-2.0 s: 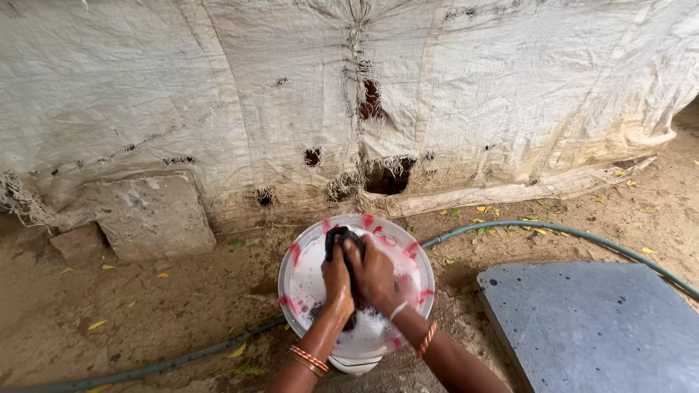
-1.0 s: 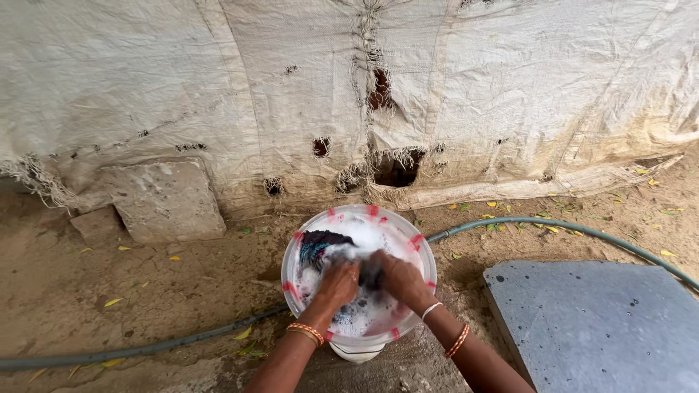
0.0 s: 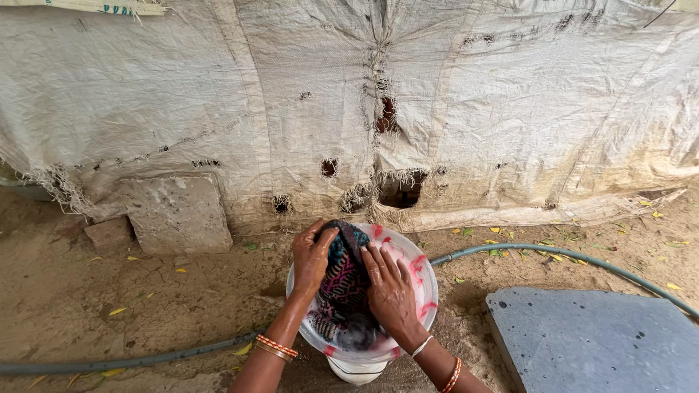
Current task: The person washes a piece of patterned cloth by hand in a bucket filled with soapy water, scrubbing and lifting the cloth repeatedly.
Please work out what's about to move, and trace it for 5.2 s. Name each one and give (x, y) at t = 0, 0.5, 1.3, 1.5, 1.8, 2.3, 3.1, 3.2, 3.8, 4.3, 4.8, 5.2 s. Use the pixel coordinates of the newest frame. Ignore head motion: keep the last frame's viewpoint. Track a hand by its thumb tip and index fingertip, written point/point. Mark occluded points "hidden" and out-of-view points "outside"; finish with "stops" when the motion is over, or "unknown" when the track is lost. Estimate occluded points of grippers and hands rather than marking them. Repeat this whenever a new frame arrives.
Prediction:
dark patterned cloth: (343, 279) (338, 281) (339, 275) (346, 295) (356, 282) (347, 299) (384, 294) (383, 281) (370, 313) (370, 291) (349, 282) (344, 289)
left hand: (333, 229)/(331, 221) (316, 226)/(321, 217) (317, 244)/(341, 262) (330, 245)/(346, 257) (339, 246)/(359, 251) (367, 260)/(351, 252) (365, 246)/(370, 270) (348, 238)/(351, 245) (358, 308)/(376, 284) (363, 293)/(361, 273) (327, 252)/(324, 246) (329, 257)/(349, 261)
right hand: (373, 285)/(367, 248) (369, 290)/(363, 254) (335, 258)/(345, 264) (342, 254)/(352, 261) (350, 248)/(358, 256) (338, 266)/(351, 266) (392, 243)/(396, 251) (403, 239)/(405, 247) (382, 326)/(370, 290) (399, 272)/(397, 268) (371, 271)/(368, 254) (326, 262)/(335, 261)

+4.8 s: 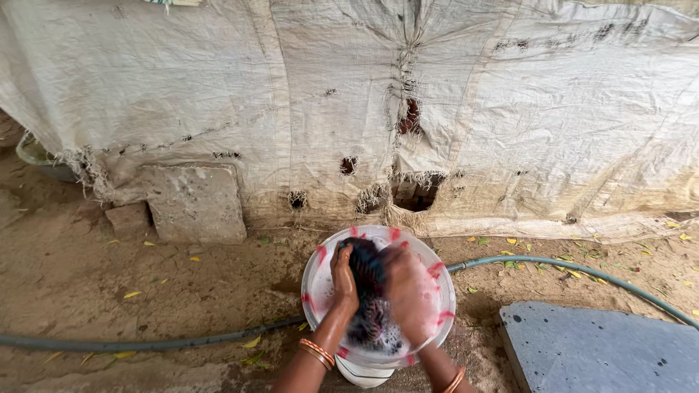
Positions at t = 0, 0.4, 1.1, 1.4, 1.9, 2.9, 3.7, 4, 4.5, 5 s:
dark patterned cloth: (367, 279) (362, 286) (370, 288) (378, 304) (362, 288) (367, 283) (375, 277) (379, 268) stops
left hand: (346, 249)/(342, 242) (348, 253)/(368, 259) (357, 265)/(374, 272) (367, 265)/(382, 268) (394, 313)/(394, 270) (360, 247)/(358, 242) (365, 232)/(370, 241) (357, 243)/(363, 240) (358, 258)/(375, 259) (358, 245)/(385, 258)
right hand: (392, 271)/(389, 253) (347, 258)/(355, 257) (376, 248)/(381, 253) (375, 254)/(380, 262) (384, 320)/(393, 285) (399, 257)/(393, 257) (406, 257)/(401, 238) (395, 246)/(394, 243) (386, 237)/(392, 246) (373, 254)/(379, 255)

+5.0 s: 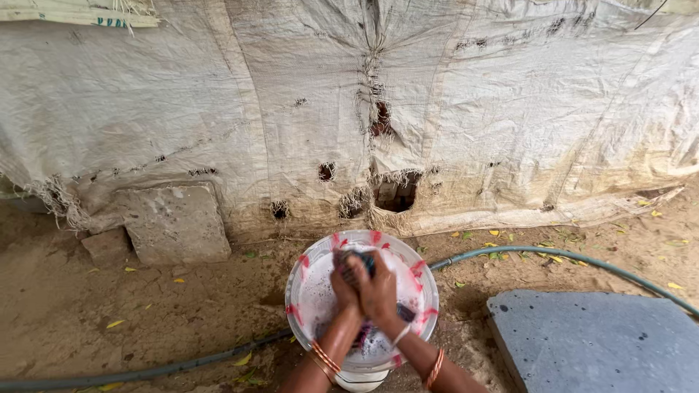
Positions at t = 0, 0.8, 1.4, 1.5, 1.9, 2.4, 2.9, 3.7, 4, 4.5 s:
dark patterned cloth: (358, 275) (370, 286) (361, 318) (361, 315) (365, 306) (362, 280) (364, 302) (365, 309) (370, 314) (370, 287)
left hand: (338, 252)/(365, 263) (353, 257)/(346, 268) (371, 312)/(362, 300) (364, 312)/(355, 305) (361, 301)/(360, 291) (336, 262)/(358, 262) (339, 264)/(359, 261) (370, 338)/(359, 282) (361, 333)/(355, 295) (366, 274)/(364, 270)
right hand: (352, 260)/(359, 261) (394, 248)/(405, 245) (383, 320)/(378, 306) (385, 312)/(385, 309) (369, 265)/(362, 239) (357, 247)/(367, 236) (350, 256)/(378, 236) (375, 334)/(369, 290) (388, 315)/(390, 310) (398, 244)/(391, 238)

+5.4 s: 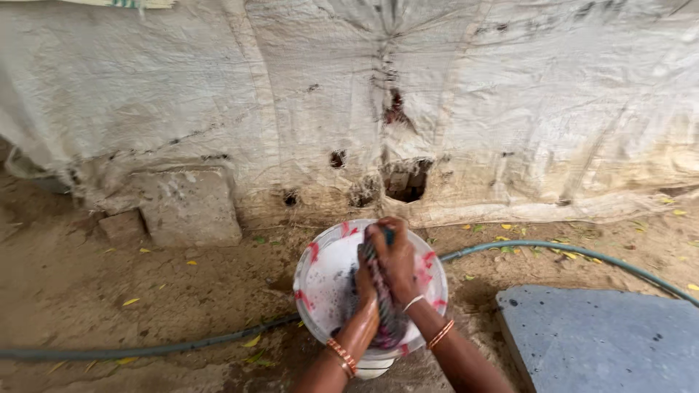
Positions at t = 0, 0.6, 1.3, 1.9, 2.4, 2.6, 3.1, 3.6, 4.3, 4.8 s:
dark patterned cloth: (378, 284) (379, 287) (384, 292) (381, 299) (376, 291) (367, 290) (377, 283) (379, 278) (387, 288) (393, 281)
left hand: (386, 268)/(386, 256) (352, 248)/(342, 228) (362, 335)/(360, 319) (374, 287)/(347, 286) (366, 271)/(371, 243) (370, 317)/(368, 279) (355, 322)/(351, 325) (380, 233)/(367, 237) (387, 328)/(384, 270) (365, 303)/(361, 300)
right hand: (367, 233)/(380, 228) (408, 233)/(418, 213) (402, 328)/(393, 301) (398, 290)/(402, 285) (390, 275)/(382, 256) (380, 295)/(365, 271) (393, 308)/(388, 297) (392, 282)/(399, 236) (399, 288)/(383, 263) (398, 310)/(404, 314)

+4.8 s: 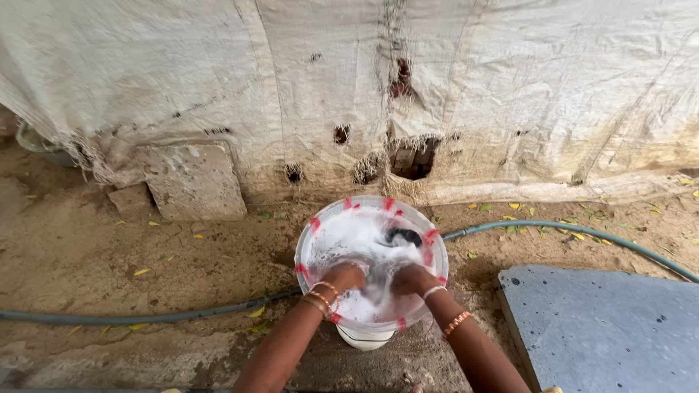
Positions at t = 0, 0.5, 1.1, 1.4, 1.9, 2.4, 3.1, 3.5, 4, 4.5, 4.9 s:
dark patterned cloth: (389, 260) (363, 262) (367, 270) (371, 266) (379, 265) (389, 181) (368, 264) (374, 269) (362, 254) (350, 265) (367, 248)
left hand: (360, 280)/(356, 278) (377, 215)/(371, 221) (337, 270)/(355, 254) (355, 275)/(363, 260) (362, 243)/(349, 249) (355, 77)/(342, 75) (359, 285)/(369, 253) (361, 291)/(364, 276) (356, 232)/(353, 236) (325, 234)/(316, 216) (329, 233)/(326, 223)
right hand: (393, 288)/(399, 292) (380, 245)/(384, 222) (392, 272)/(391, 240) (392, 281)/(383, 256) (401, 244)/(400, 236) (452, 89)/(442, 59) (389, 272)/(370, 247) (389, 273)/(386, 271) (359, 259)/(373, 216) (368, 266)/(374, 264) (381, 216)/(385, 212)

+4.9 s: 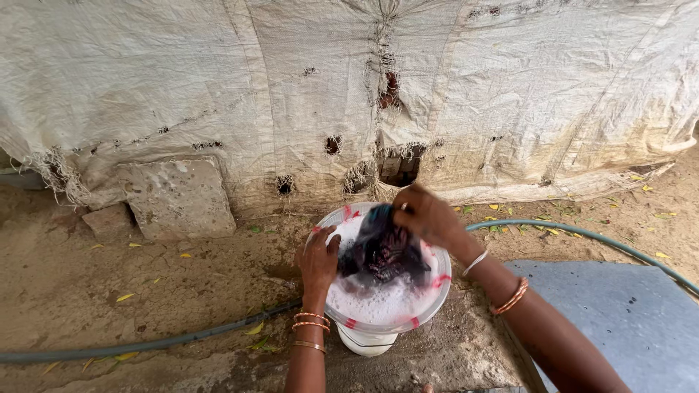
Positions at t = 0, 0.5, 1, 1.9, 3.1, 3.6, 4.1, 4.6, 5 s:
dark patterned cloth: (383, 247) (375, 256) (380, 241) (390, 235) (375, 247) (409, 165) (375, 254) (369, 283) (375, 234)
left hand: (340, 237)/(335, 227) (337, 257)/(340, 250) (335, 243)/(334, 240) (320, 229)/(328, 229) (323, 231)/(331, 230) (322, 230)/(333, 233) (316, 229)/(327, 231) (361, 241)/(356, 234) (440, 382)/(431, 368)
right hand: (395, 215)/(397, 212) (364, 279)/(352, 243) (396, 215)/(383, 203) (396, 188)/(381, 177) (374, 213)/(374, 206) (449, 5)/outside (381, 216)/(380, 212) (362, 250)/(361, 236) (381, 188)/(381, 179)

